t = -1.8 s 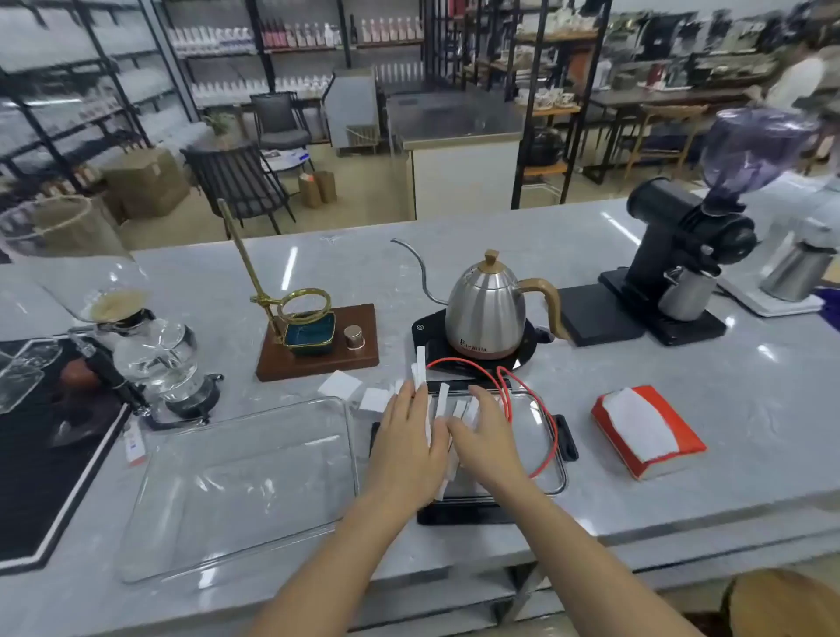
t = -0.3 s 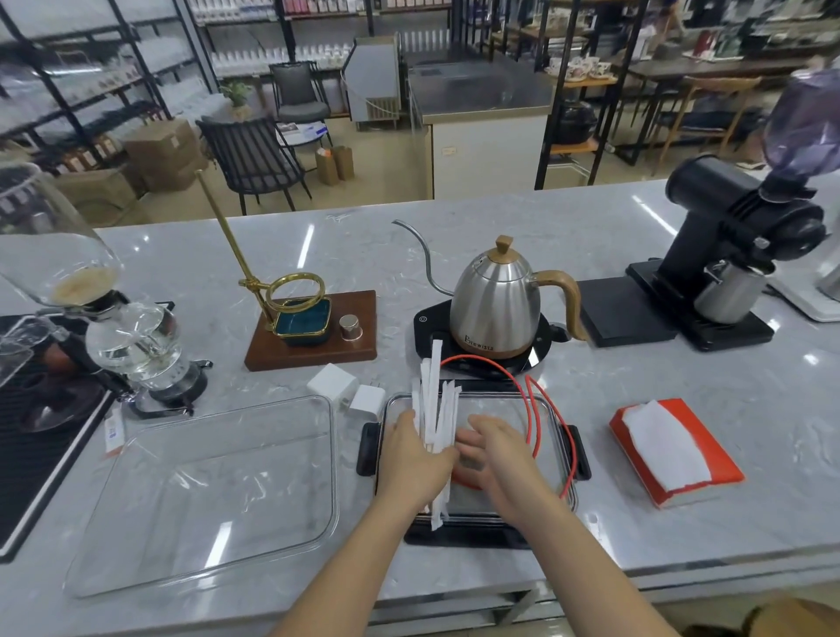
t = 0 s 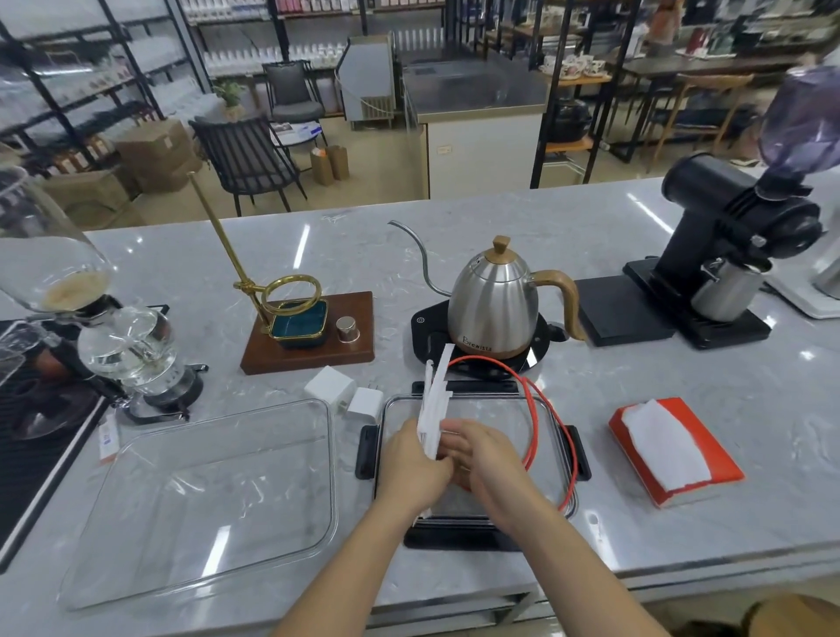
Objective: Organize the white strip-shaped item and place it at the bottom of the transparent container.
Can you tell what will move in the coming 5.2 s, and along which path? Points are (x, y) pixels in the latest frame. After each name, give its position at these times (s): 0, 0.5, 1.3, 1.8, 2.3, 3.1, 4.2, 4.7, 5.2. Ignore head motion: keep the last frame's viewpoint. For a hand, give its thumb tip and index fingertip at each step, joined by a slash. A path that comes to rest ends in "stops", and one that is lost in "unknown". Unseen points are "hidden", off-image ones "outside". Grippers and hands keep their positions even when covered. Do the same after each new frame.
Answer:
bundle of white paper-wrapped straws: (430, 433) (422, 434) (379, 420) (422, 406) (485, 390) (473, 413) (478, 433) (460, 446) (461, 455)
left hand: (447, 460)/(445, 436) (433, 444)/(447, 431) (412, 424)/(407, 444) (439, 445)/(431, 454) (396, 429)/(435, 445) (380, 431)/(428, 418) (486, 488)/(484, 468) (488, 458)/(469, 487) (496, 458)/(474, 486)
right hand: (452, 428)/(434, 428) (449, 427)/(428, 423) (368, 390)/(354, 403) (420, 362)/(415, 378) (490, 313)/(500, 354) (472, 329)/(476, 380) (450, 382)/(463, 416) (443, 391)/(445, 360) (532, 336)/(460, 354)

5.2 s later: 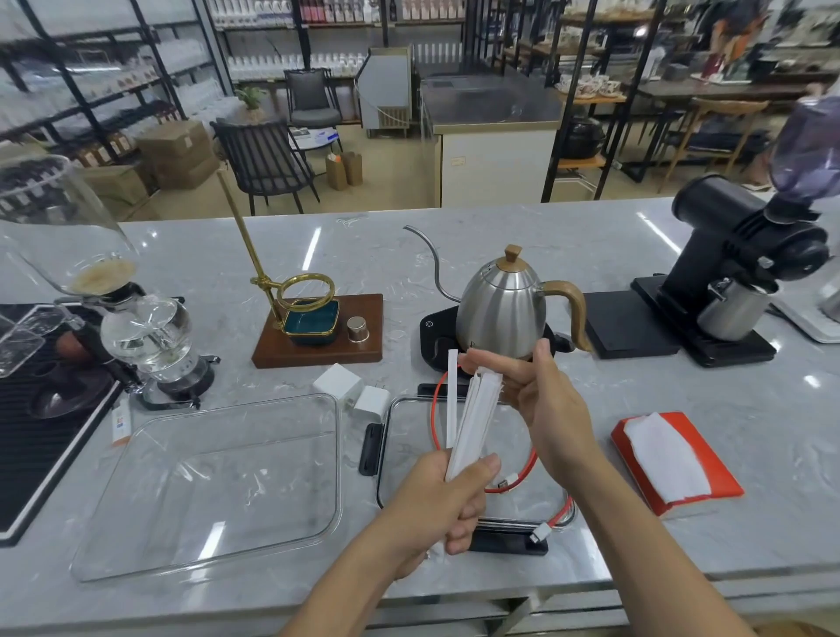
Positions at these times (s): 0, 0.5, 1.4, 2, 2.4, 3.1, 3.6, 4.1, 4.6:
bundle of white paper-wrapped straws: (466, 453) (454, 456) (404, 482) (385, 469) (396, 455) (381, 457) (303, 456) (166, 470) (162, 428)
single white paper-wrapped straw: (451, 398) (451, 398) (449, 398) (451, 374) (392, 447) hidden hidden hidden hidden
left hand: (499, 458)/(477, 484) (491, 457)/(462, 492) (422, 443)/(450, 441) (339, 415)/(405, 422) (355, 407)/(432, 406) (381, 410)/(413, 397) (306, 409)/(336, 398) (191, 412)/(201, 433) (197, 416)/(177, 441)
right hand: (540, 342)/(469, 356) (473, 376)/(453, 362) (460, 397)/(465, 388) (448, 382)/(444, 381) (395, 452)/(410, 450) (379, 441)/(408, 457) (356, 405)/(358, 419) (238, 408)/(232, 419) (217, 414)/(168, 372)

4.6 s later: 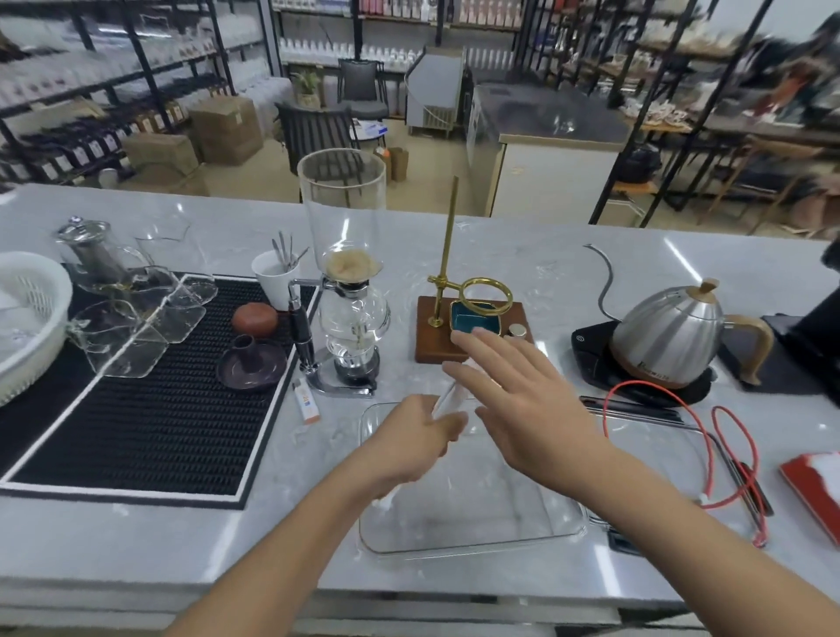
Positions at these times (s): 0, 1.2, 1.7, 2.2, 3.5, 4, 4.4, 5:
bundle of white paper-wrapped straws: (433, 418) (460, 473) (451, 517) (447, 540) stops
left hand: (464, 410)/(453, 432) (447, 484)/(440, 493) (437, 528)/(431, 525) (434, 525)/(440, 529) (427, 558)/(421, 532) (422, 559)/(418, 530) (427, 554)/(417, 537) (446, 533)/(413, 532)
right hand: (491, 411)/(455, 367) (486, 492)/(482, 475) (482, 532)/(487, 521) (485, 533)/(473, 526) (481, 545)/(475, 524) (482, 544)/(480, 529) (489, 521)/(500, 529) (489, 510)/(479, 521)

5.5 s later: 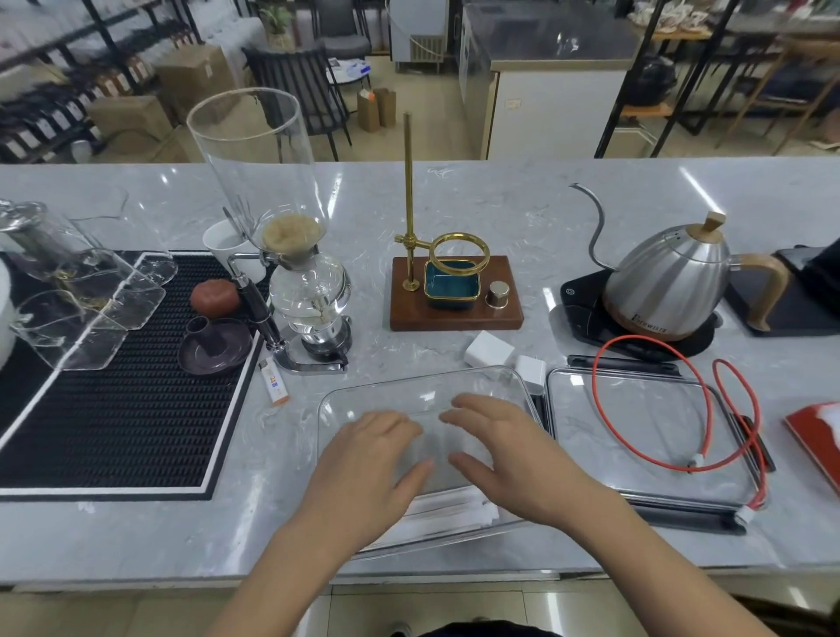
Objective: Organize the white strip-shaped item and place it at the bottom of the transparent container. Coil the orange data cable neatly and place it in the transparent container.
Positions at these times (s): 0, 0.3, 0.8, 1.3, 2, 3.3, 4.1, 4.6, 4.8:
orange data cable: (706, 405) (706, 405) (706, 405) (706, 405) (706, 405) (720, 401) (732, 396) (727, 406) (745, 422)
left hand: (433, 458)/(425, 427) (446, 443)/(431, 383) (550, 461)/(544, 390) (687, 470)/(674, 425) (754, 457)/(744, 429) (774, 434)/(792, 415) (803, 455)/(804, 429) (786, 414)/(764, 448) (735, 368)/(742, 418)
right hand: (453, 455)/(441, 414) (469, 442)/(472, 371) (587, 468)/(601, 406) (760, 492)/(762, 453) (749, 533)/(735, 498) (803, 462)/(801, 470) (810, 446)/(797, 454) (804, 442)/(800, 439) (755, 465)/(751, 465)

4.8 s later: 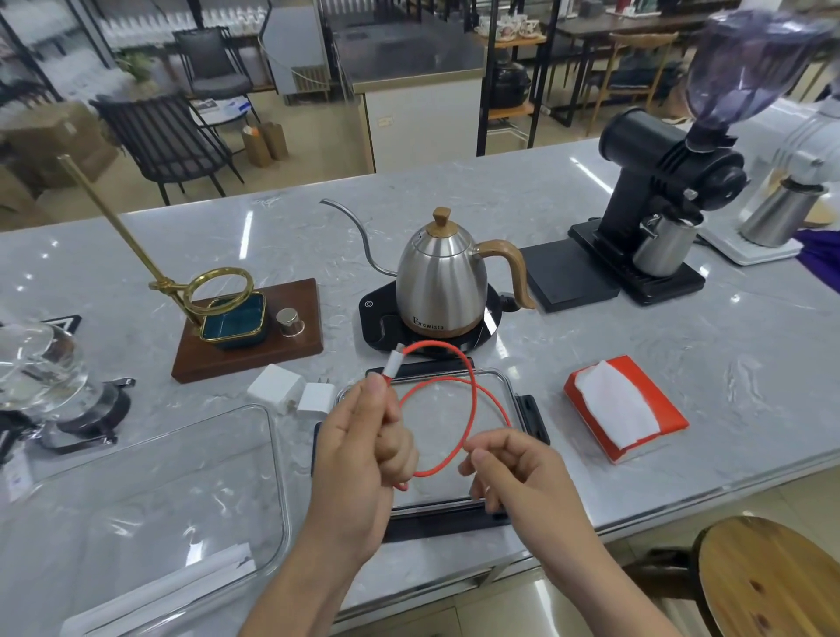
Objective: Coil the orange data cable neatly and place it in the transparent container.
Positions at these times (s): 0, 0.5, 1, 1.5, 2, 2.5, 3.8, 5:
orange data cable: (459, 414) (455, 429) (435, 436) (461, 438) (462, 447) (466, 473) (453, 440) (449, 439)
left hand: (378, 372)/(391, 422) (321, 367)/(345, 402) (279, 383)/(300, 403) (261, 395)/(280, 413) (287, 396)/(304, 411) (325, 408)/(342, 428) (266, 392)/(280, 411) (268, 393)/(293, 411)
right hand: (474, 456)/(466, 457) (425, 461)/(417, 460) (456, 415)/(438, 406) (523, 361)/(508, 343) (546, 371)/(535, 373) (561, 357)/(552, 374) (665, 356)/(659, 372) (671, 330)/(677, 347)

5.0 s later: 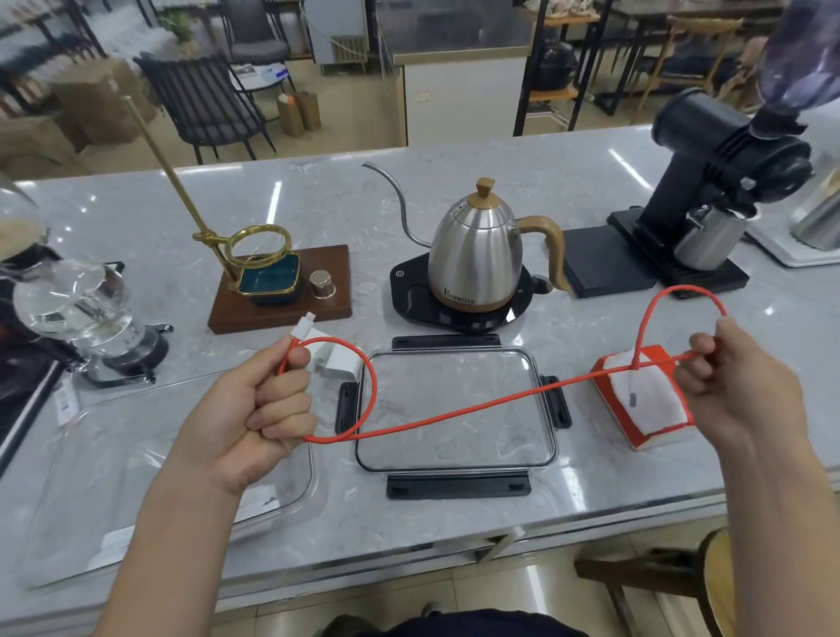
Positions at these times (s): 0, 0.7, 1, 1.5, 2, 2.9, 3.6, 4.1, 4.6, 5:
orange data cable: (472, 408) (478, 395) (478, 426) (473, 490) (479, 527) (522, 476) (534, 505) (548, 469) (536, 402) (505, 372)
left hand: (305, 344)/(331, 359) (282, 350)/(315, 358) (257, 348)/(264, 366) (297, 356)/(303, 380) (334, 359)/(346, 385) (486, 383)/(495, 415) (415, 360)/(430, 382) (433, 385)/(443, 411) (482, 427)/(485, 455) (489, 434)/(498, 456)
right hand: (714, 319)/(719, 335) (712, 339)/(737, 343) (721, 313)/(708, 327) (665, 316)/(663, 293) (643, 323)/(634, 327) (585, 330)/(565, 339) (680, 298)/(661, 297) (696, 261)/(668, 251) (664, 217)/(619, 239) (664, 228)/(552, 268)

